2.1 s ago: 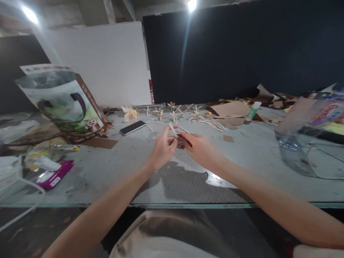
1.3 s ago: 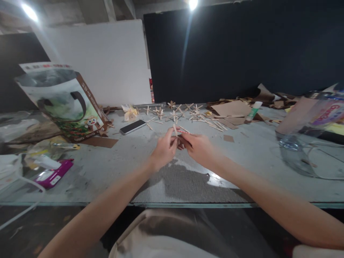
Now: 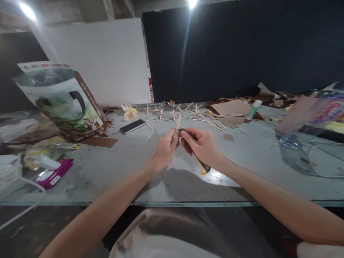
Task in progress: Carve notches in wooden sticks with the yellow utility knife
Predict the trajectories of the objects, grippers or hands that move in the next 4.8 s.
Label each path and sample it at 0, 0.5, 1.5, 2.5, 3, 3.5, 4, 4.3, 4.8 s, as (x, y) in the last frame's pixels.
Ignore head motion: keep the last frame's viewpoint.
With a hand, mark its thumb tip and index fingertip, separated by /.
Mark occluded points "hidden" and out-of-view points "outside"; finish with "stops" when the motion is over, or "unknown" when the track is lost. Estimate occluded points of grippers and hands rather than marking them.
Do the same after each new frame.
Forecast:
yellow and black utility knife: (196, 154) (197, 155) (194, 134) (190, 139) (191, 137) (198, 141) (194, 146) (195, 145) (196, 150)
flat wooden stick: (178, 127) (178, 126) (176, 127) (181, 131) (182, 130) (169, 125) (175, 128) (177, 130) (179, 130)
left hand: (180, 130)/(177, 144) (180, 131)/(176, 143) (180, 133)/(178, 142) (181, 140)/(182, 145) (181, 140)/(182, 146) (173, 129)/(173, 134) (176, 137)/(178, 137) (177, 138)/(180, 138) (179, 139)/(180, 140)
right hand: (180, 132)/(183, 144) (179, 132)/(183, 141) (181, 131)/(185, 134) (181, 135)/(183, 139) (182, 134)/(187, 138) (183, 135)/(189, 137) (183, 136)/(187, 140) (182, 133)/(185, 142) (183, 135)/(186, 147)

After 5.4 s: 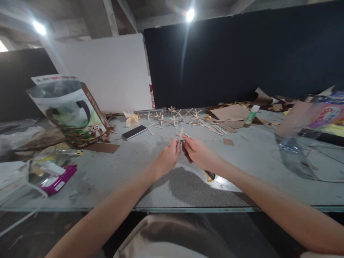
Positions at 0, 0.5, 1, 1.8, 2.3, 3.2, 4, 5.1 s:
yellow and black utility knife: (197, 158) (198, 163) (197, 163) (195, 166) (195, 159) (191, 143) (190, 144) (199, 144)
left hand: (179, 146)/(181, 147) (177, 146)/(180, 148) (178, 145)/(181, 145) (176, 152)/(180, 148) (175, 144)/(177, 144) (181, 146)/(183, 146) (181, 147)/(182, 149) (182, 143)/(183, 149)
right hand: (183, 144)/(186, 152) (184, 146)/(185, 153) (180, 141)/(184, 150) (177, 141)/(181, 147) (182, 134)/(184, 143) (180, 140)/(183, 142) (182, 142)/(184, 144) (186, 131)/(188, 140)

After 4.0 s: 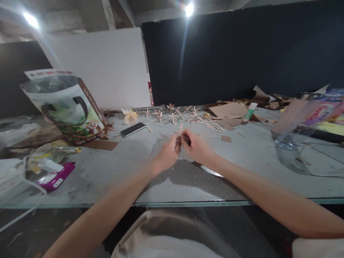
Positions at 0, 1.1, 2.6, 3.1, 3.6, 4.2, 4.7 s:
yellow and black utility knife: (188, 141) (198, 140) (195, 152) (194, 149) (195, 149) (194, 149) (195, 153)
flat wooden stick: (180, 133) (179, 140) (174, 130) (176, 132) stops
left hand: (180, 144)/(180, 145) (181, 140)/(181, 146) (177, 133)/(177, 138) (178, 136)/(179, 144) (180, 136)/(179, 145) stops
right hand: (181, 139)/(182, 141) (185, 128)/(186, 137) (181, 135)/(182, 142) (181, 135)/(183, 145) stops

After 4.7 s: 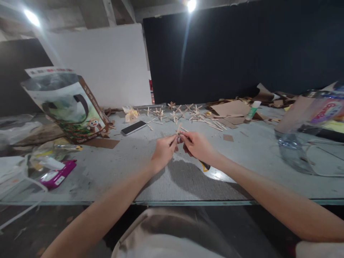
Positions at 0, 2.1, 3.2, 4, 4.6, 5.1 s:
yellow and black utility knife: (196, 152) (228, 217) (201, 136) (201, 136) (202, 139) (202, 139)
flat wooden stick: (178, 132) (174, 127) (182, 128) (186, 130) stops
left hand: (179, 136)/(179, 145) (177, 131)/(176, 135) (188, 130)/(182, 133) (186, 133)/(187, 138) stops

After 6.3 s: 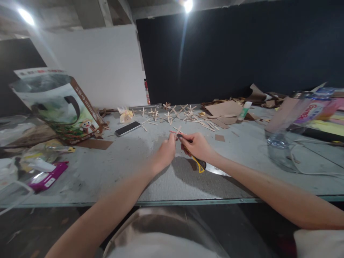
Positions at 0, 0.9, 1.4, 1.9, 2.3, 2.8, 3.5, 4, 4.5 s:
yellow and black utility knife: (193, 154) (193, 155) (192, 154) (192, 155) (192, 154) (191, 136) (192, 136) (190, 136) (188, 136)
left hand: (172, 143)/(177, 142) (174, 141)/(178, 142) (175, 141)/(179, 140) (176, 146)/(178, 141) (179, 139)/(176, 139) (179, 133)/(178, 140) (183, 138)/(179, 142) stops
right hand: (176, 139)/(182, 149) (176, 138)/(181, 148) (175, 137)/(181, 146) (175, 137)/(179, 144) (177, 135)/(180, 144) (177, 134)/(181, 137) stops

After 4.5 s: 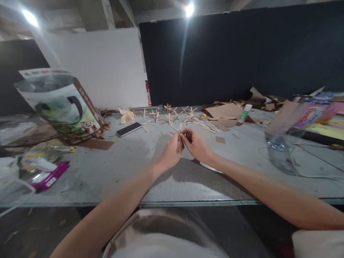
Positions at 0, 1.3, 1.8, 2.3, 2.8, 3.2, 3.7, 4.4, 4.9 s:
yellow and black utility knife: (190, 138) (195, 142) (194, 140) (193, 153) (193, 155) (193, 156) (193, 156) stops
left hand: (183, 139)/(182, 143) (179, 130)/(175, 131) (179, 130)/(175, 135) (178, 133)/(176, 138) (179, 135)/(177, 139) (179, 136)/(178, 139) (179, 139)/(178, 140) stops
right hand: (179, 134)/(181, 137) (182, 136)/(184, 140) (182, 133)/(186, 135) (180, 135)/(186, 137) (179, 135)/(186, 137) (179, 136)/(186, 137) (177, 138)/(185, 139) (176, 141)/(184, 141) (181, 139)/(184, 140)

